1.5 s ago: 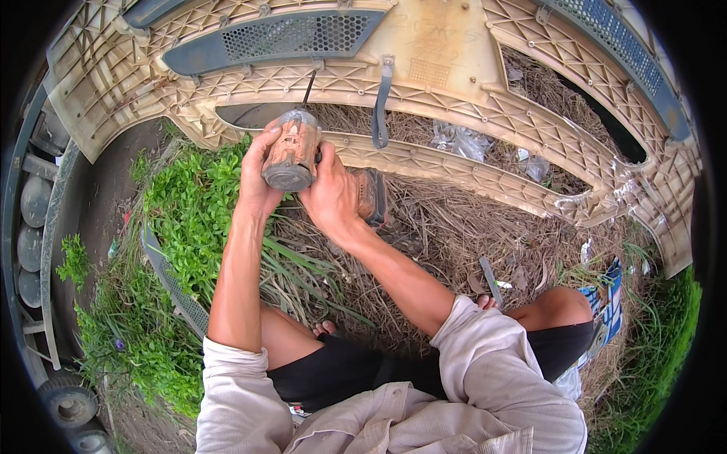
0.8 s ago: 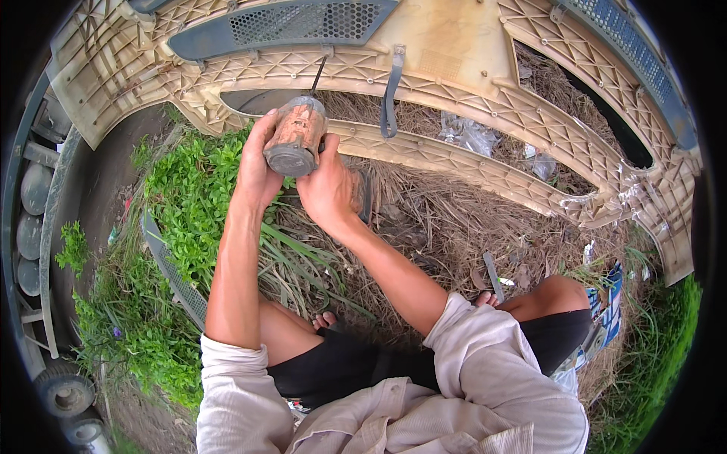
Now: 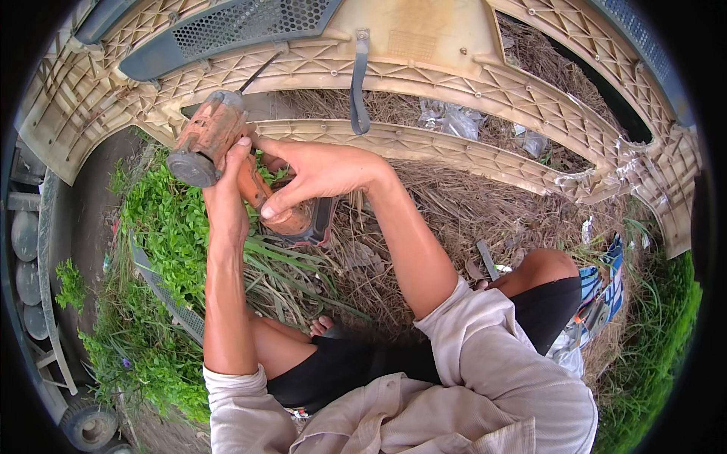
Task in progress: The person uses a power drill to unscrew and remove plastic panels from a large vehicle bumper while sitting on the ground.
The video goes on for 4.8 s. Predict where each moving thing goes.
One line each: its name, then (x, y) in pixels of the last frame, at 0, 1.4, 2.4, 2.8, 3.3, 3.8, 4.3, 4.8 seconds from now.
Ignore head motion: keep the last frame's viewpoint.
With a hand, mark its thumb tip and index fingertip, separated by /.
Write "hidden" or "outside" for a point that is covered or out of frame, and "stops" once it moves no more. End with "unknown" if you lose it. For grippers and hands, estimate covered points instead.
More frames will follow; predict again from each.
orange cordless power drill: (227, 153) (218, 155) (187, 154) (245, 97) (246, 99) (244, 99) (246, 101) (221, 82)
left hand: (243, 140)/(235, 125) (236, 144)/(234, 134) (207, 137)/(209, 112) (275, 85)/(264, 73) (274, 88)/(267, 69) (274, 88)/(264, 70) (275, 92)/(265, 71) (255, 75)/(241, 58)
right hand: (267, 217)/(247, 151) (298, 49)/(283, 60) outside outside outside outside outside outside

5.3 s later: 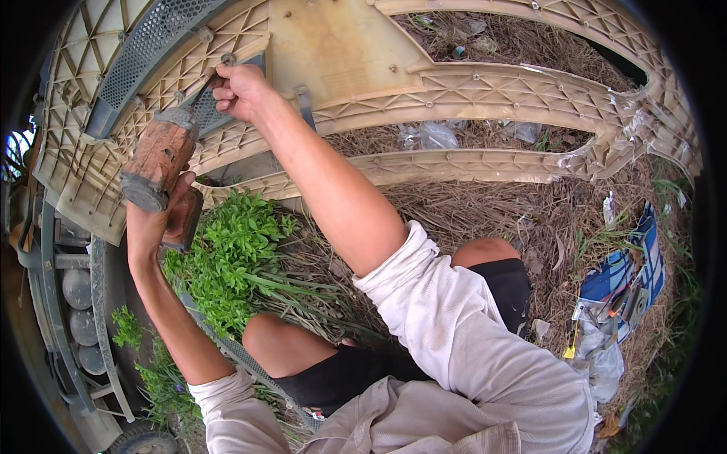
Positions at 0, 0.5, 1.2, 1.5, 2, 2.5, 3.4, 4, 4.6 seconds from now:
orange cordless power drill: (165, 168) (157, 175) (186, 190) (182, 187) (199, 175) (159, 245) (160, 245) (161, 207) (161, 215)
left hand: (183, 175)/(168, 155) (174, 173)/(172, 172) (196, 175)/(196, 165) (190, 174)/(190, 159) (202, 167)/(205, 153) (155, 245)/(159, 224) (162, 237)/(158, 218) (173, 193)/(169, 183) (171, 205)/(169, 197)
right hand: (219, 65)/(212, 75) (214, 66)/(207, 72) (245, 59)/(254, 60) (231, 66)/(228, 52) (240, 57)/(238, 47) (175, 91)/(165, 86) (152, 131)/(154, 141) (170, 110)/(168, 123) (169, 116)/(166, 129)

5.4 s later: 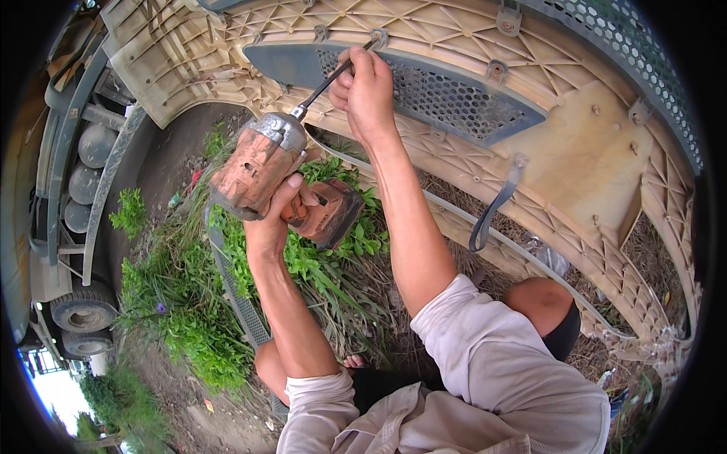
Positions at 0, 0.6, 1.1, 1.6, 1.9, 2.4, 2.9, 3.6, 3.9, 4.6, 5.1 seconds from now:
orange cordless power drill: (273, 176) (270, 175) (240, 168) (244, 165) (244, 169) (245, 173) (252, 161) (265, 166) (260, 174) (197, 241) (212, 228)
left hand: (294, 179)/(290, 155) (297, 174)/(291, 153) (265, 175)/(256, 159) (265, 165)/(270, 147) (266, 170)/(267, 152) (264, 168)/(268, 152) (271, 152)/(267, 120) (304, 185)/(270, 143) (276, 177)/(286, 163) (182, 256)/(207, 217) (199, 238)/(224, 206)
right hand: (353, 48)/(338, 61) (354, 45)/(340, 59) (356, 42)/(336, 55) (355, 39)/(332, 56) (360, 38)/(333, 56) (368, 48)/(378, 39) (411, 27)/(402, 10) (429, 11)/(415, 2) (367, 41)/(353, 31) (152, 68)/(164, 67) (234, 9)/(243, 31)

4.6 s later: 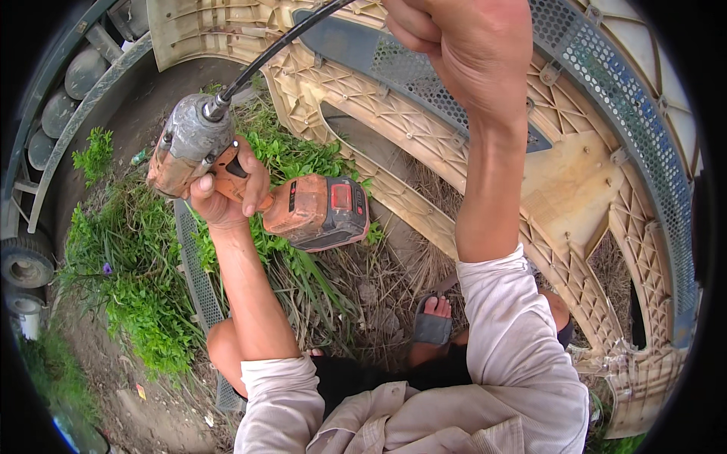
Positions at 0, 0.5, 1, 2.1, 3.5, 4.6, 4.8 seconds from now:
orange cordless power drill: (222, 168) (242, 159) (255, 152) (289, 176) (287, 167) stops
left hand: (198, 180)/(242, 144) (222, 166)/(264, 140) (241, 165)/(279, 142) (300, 170)/(306, 157) (298, 163)/(303, 151) (306, 158)/(305, 148) (304, 160)/(303, 151)
right hand: outside outside outside (360, 100)/(352, 111) (361, 97)/(353, 106) (364, 94)/(359, 105) (367, 97)/(358, 106)

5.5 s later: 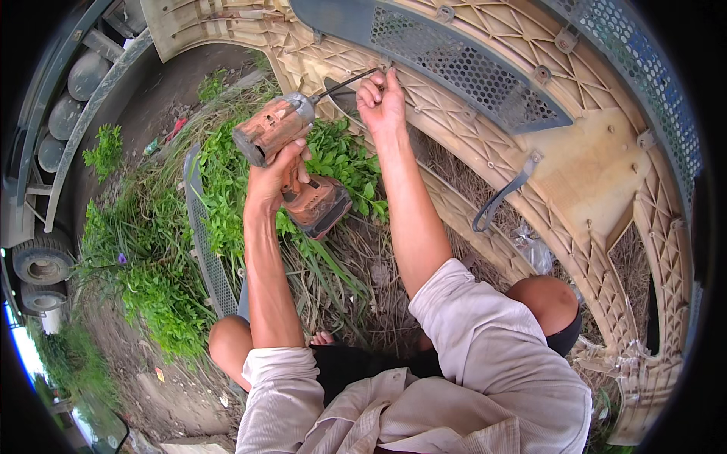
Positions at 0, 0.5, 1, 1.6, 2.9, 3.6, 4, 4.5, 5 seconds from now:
orange cordless power drill: (284, 145) (283, 149) (255, 168) (259, 134) (274, 90) (265, 78) (256, 69) (258, 70) (245, 67)
left hand: (302, 142)/(302, 131) (299, 145)/(301, 130) (263, 167)/(277, 144) (265, 132)/(283, 106) (294, 82)/(293, 67) (289, 79)/(287, 68) (278, 69)/(279, 64) (278, 61)/(281, 55) (257, 54)/(268, 51)
right hand: (395, 69)/(381, 77) (386, 65)/(377, 71) (365, 29)/(351, 38) outside/(354, 5) outside/(340, 6) outside outside stops

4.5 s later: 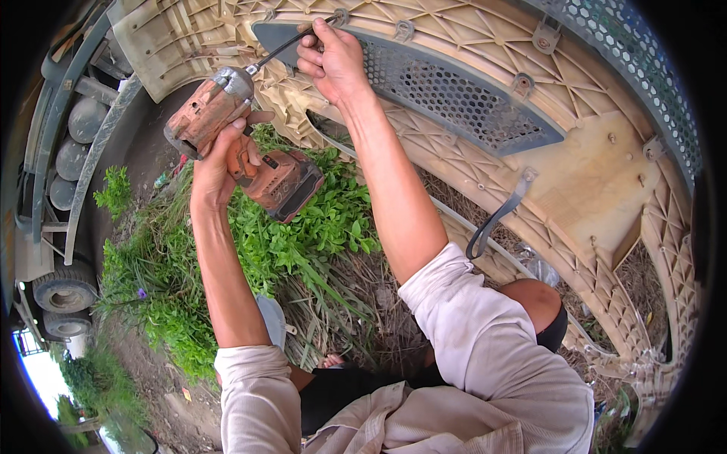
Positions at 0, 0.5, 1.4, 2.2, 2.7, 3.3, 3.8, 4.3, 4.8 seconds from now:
orange cordless power drill: (227, 128) (213, 129) (221, 126) (208, 127) (213, 125) (209, 119) (241, 135) (217, 230) (156, 199)
left hand: (242, 119)/(248, 105) (220, 116)/(235, 105) (229, 116)/(236, 103) (188, 118)/(211, 106) (187, 128)/(228, 108) (181, 111)/(224, 99) (209, 107)/(249, 98) (145, 222)/(158, 170) (133, 212)/(165, 162)
right hand: (318, 22)/(305, 33) (317, 22)/(299, 32) (324, 16)/(305, 31) (313, 19)/(294, 29) (317, 19)/(297, 28) (320, 12)/(305, 31) (335, 40)/(322, 55) (390, 83)/(389, 90) (341, 131)/(340, 139)

